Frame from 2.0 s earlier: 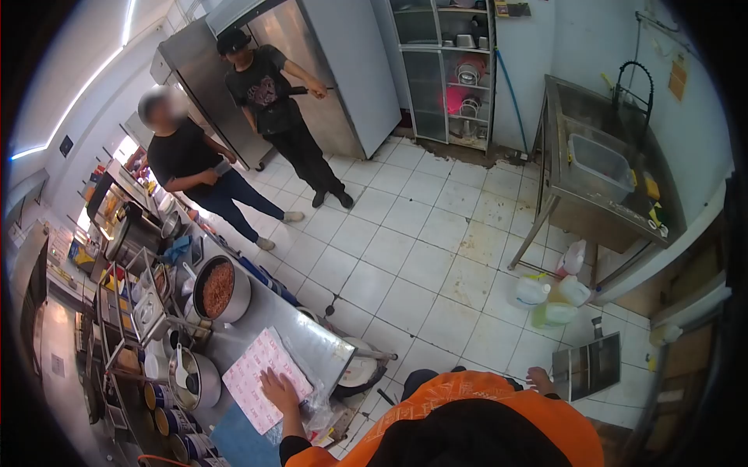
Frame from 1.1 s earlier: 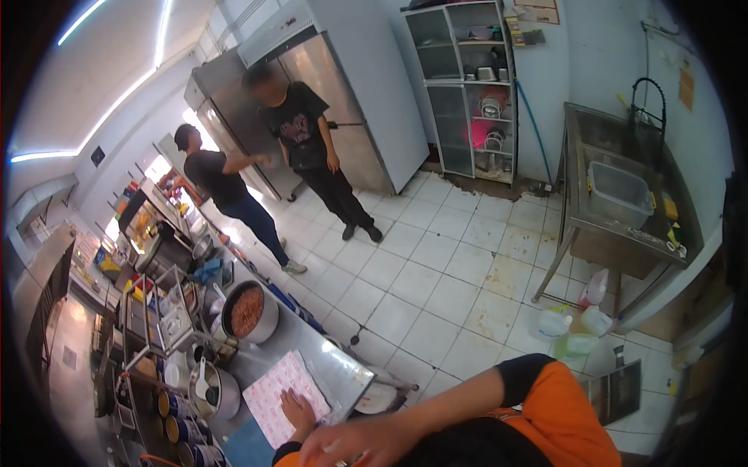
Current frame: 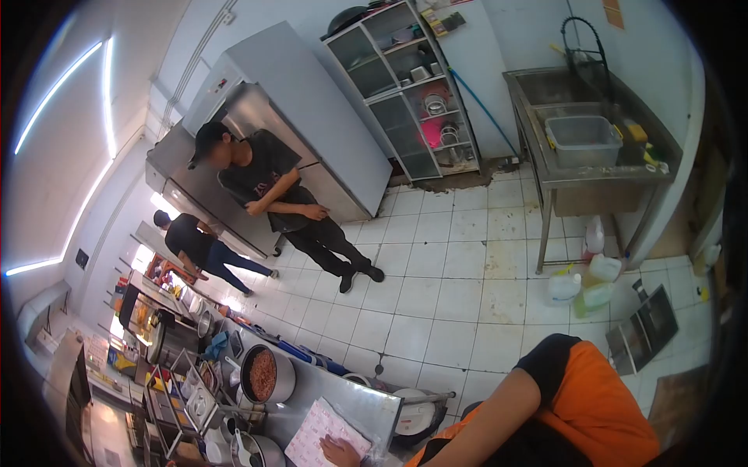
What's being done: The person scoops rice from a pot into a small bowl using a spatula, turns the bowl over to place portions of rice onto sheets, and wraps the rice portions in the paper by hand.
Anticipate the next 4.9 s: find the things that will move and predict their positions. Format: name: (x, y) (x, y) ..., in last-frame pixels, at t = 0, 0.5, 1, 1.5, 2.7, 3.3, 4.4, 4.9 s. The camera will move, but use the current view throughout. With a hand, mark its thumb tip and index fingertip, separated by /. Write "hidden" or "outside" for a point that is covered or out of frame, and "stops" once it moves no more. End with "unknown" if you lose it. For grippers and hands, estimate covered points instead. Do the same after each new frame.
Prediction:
stack of pink printed wrapping papers: (326, 437) (326, 437) (326, 437) (326, 437) (326, 437) (313, 423) (306, 420) (306, 420)
left hand: (338, 440)/(329, 437) (341, 440)/(326, 436) (339, 439)/(325, 436) (315, 423)/(306, 422) (254, 397)/(251, 413) (321, 424)/(330, 440) (286, 385)/(288, 397) (269, 377)/(277, 375)
right hand: outside (413, 455)/(412, 461) (407, 398)/(404, 408) (345, 326)/(346, 330) (246, 360)/(241, 371) (244, 370)/(244, 376) (242, 372)/(240, 377) (248, 367)/(250, 374)

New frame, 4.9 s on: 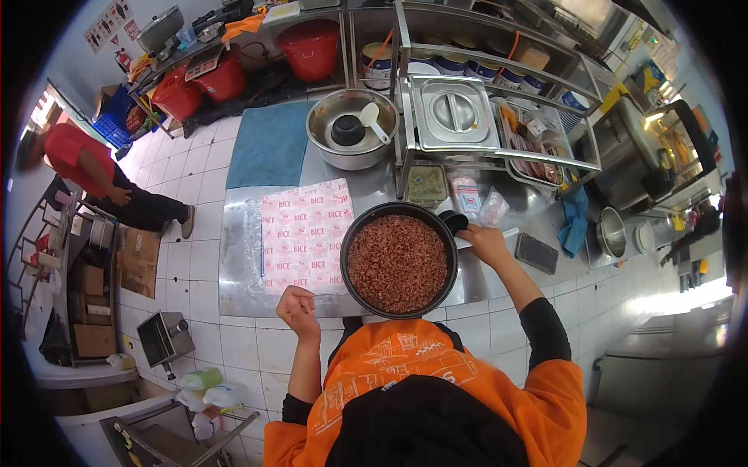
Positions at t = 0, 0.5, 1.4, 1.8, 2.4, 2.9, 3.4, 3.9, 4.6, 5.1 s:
white plastic rice spatula: (464, 242) (465, 235) (388, 255) (432, 242) (402, 256) (375, 250) (386, 278) (388, 254) (403, 240) (379, 230)
small black bowl: (453, 222) (453, 222) (371, 290) (343, 318) (371, 322) (337, 311) (354, 319) (361, 316) (336, 303) (395, 258)
left hand: (289, 292)/(308, 297) (303, 285)/(309, 289) (385, 314)/(343, 263) (354, 332)/(317, 296) (377, 336)/(332, 302) (346, 322)/(297, 291) (360, 333)/(326, 296) (364, 333)/(333, 292) (342, 319)/(304, 282) (404, 276)/(358, 234)
right hand: (474, 243)/(462, 235) (468, 238)/(465, 224) (398, 263)/(393, 238) (448, 239)/(458, 233) (411, 268)/(422, 265) (413, 250)/(422, 244) (412, 284)/(420, 274) (407, 262)/(415, 258) (428, 247)/(428, 240) (433, 239)/(438, 236)

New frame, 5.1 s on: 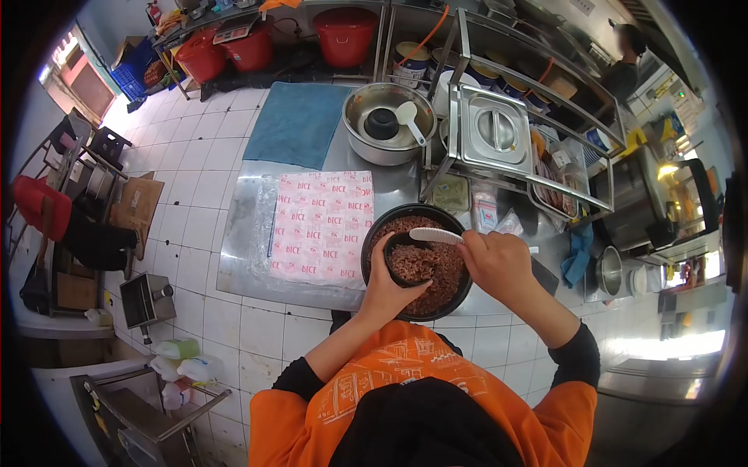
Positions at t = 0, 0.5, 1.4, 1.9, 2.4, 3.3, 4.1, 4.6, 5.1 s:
white plastic rice spatula: (438, 236) (439, 230) (426, 258) (418, 265) (416, 270) (456, 253) (435, 258) (438, 267) (427, 280)
small black bowl: (409, 260) (385, 263) (354, 307) (353, 304) (352, 305) (385, 276) (412, 262) (399, 257) (407, 282)
left hand: (428, 282)/(390, 232) (409, 286)/(367, 237) (372, 330)/(343, 285) (369, 328)/(343, 283) (368, 328)/(343, 284) (398, 298)/(371, 249) (426, 287)/(408, 233) (419, 288)/(395, 234) (420, 307)/(412, 246)
right hand: (467, 251)/(473, 249) (456, 256)/(450, 238) (435, 256)/(441, 252) (423, 268)/(430, 261) (420, 274)/(426, 270) (459, 259)/(465, 255) (458, 281)/(463, 276) (461, 285)/(461, 285) (450, 299)/(458, 292)

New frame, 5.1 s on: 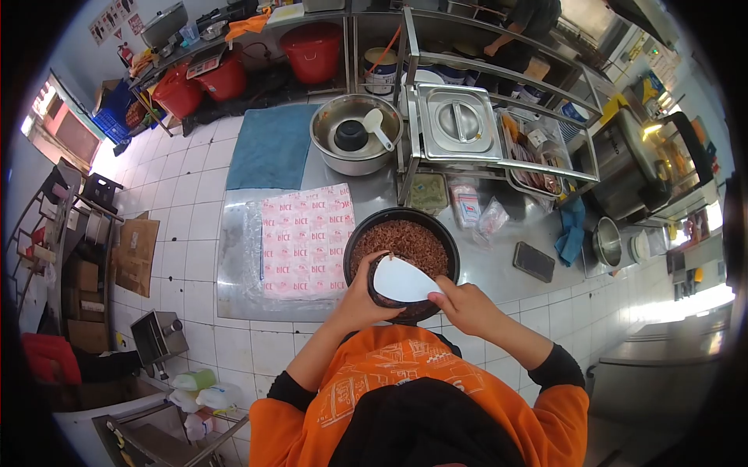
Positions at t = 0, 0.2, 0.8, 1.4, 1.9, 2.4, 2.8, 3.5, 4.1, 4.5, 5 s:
white plastic rice spatula: (407, 281) (402, 279) (404, 277) (402, 280) (399, 280) (396, 287) (397, 277) (402, 282) (404, 262) (405, 231) (421, 257)
small black bowl: (386, 286) (385, 281) (387, 278) (387, 282) (383, 281) (380, 289) (382, 277) (384, 286) (389, 288) (354, 282) (312, 289)
left hand: (402, 309)/(386, 251) (400, 306)/(384, 252) (405, 303)/(385, 248) (401, 305)/(388, 251) (399, 306)/(386, 243) (395, 307)/(381, 250) (403, 296)/(378, 242) (401, 317)/(387, 256) (412, 317)/(379, 258) (391, 303)/(337, 266) (342, 314)/(279, 274)
right hand: (431, 297)/(441, 289) (425, 297)/(433, 290) (427, 294)/(426, 299) (425, 296)/(429, 296) (422, 301)/(429, 292) (418, 303)/(426, 296) (421, 295)/(417, 294) (432, 295)/(433, 293) (441, 267)/(428, 265) (434, 247)/(437, 241) (355, 292)/(361, 258)

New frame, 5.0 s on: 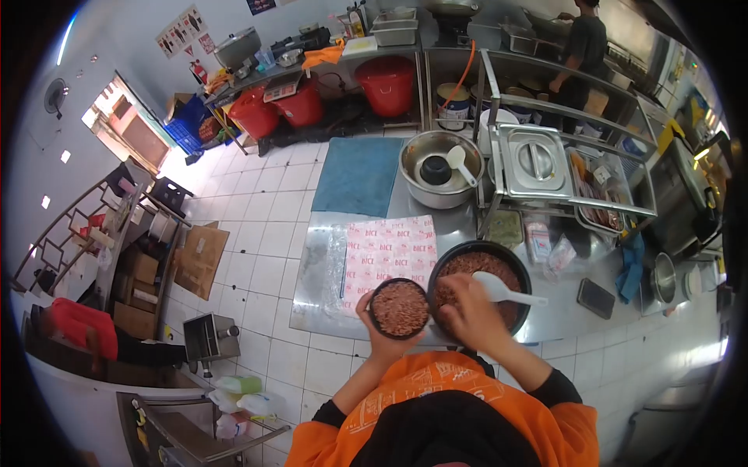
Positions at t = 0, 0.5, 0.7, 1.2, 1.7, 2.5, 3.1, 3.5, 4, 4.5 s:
small black bowl: (399, 308) (388, 276) (367, 286) (415, 253) stops
pink printed paper wrapper for a rice portion: hidden (344, 279) (344, 279) (344, 279) (360, 294) (348, 299) (343, 291) (345, 289) (343, 289) (352, 294)
left hand: (428, 331)/(373, 290) (364, 324)/(357, 290) (353, 335)/(346, 301) (340, 337)/(346, 320) (333, 318)/(339, 306) (321, 291)/(325, 298) (341, 322)/(353, 302) (358, 319)/(368, 300) (346, 319)/(356, 306) (344, 300)/(347, 295)
right hand: (442, 312)/(450, 282) (384, 269)/(390, 261) (353, 297)/(360, 274) (397, 261)/(414, 243) (385, 332)/(379, 320) (393, 306)/(396, 310) (373, 271)/(373, 253) (362, 275)/(362, 265) (362, 325)/(361, 313) (377, 308)/(387, 290)

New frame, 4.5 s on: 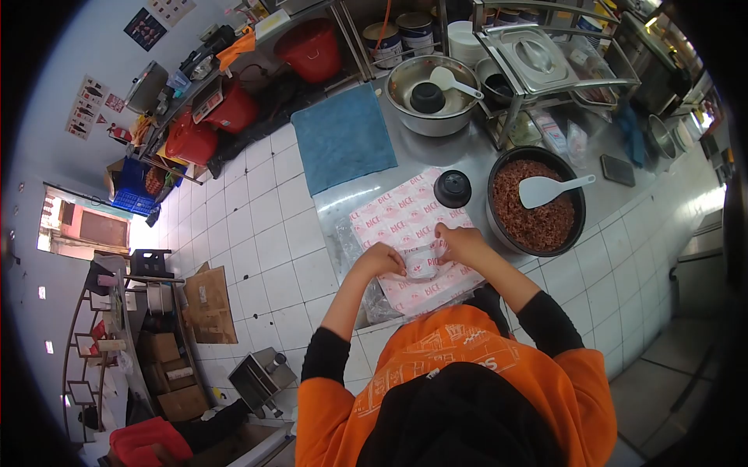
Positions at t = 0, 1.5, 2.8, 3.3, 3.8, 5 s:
white plastic rice spatula: (545, 189) (545, 189) (545, 189) (545, 189) (545, 189) (530, 216)
small black bowl: (452, 188) (452, 188) (452, 188) (451, 191) (423, 256) (499, 266)
stack of pink printed wrapping papers: (411, 224) (411, 224) (411, 239) (418, 240) stops
pink printed paper wrapper for a rice portion: (420, 259) (401, 259) (364, 225) (365, 193) (359, 197) (359, 197)
left hand: (401, 271)/(399, 264) (423, 290)/(396, 266) (380, 231)/(361, 215) (369, 210)/(356, 169) (444, 281)/(398, 232) (522, 283)/(491, 245)
right hand: (440, 262)/(441, 238) (396, 284)/(414, 242) (413, 280)/(411, 251) (439, 211)/(438, 182) (452, 249)/(436, 242) (538, 220)/(541, 215)

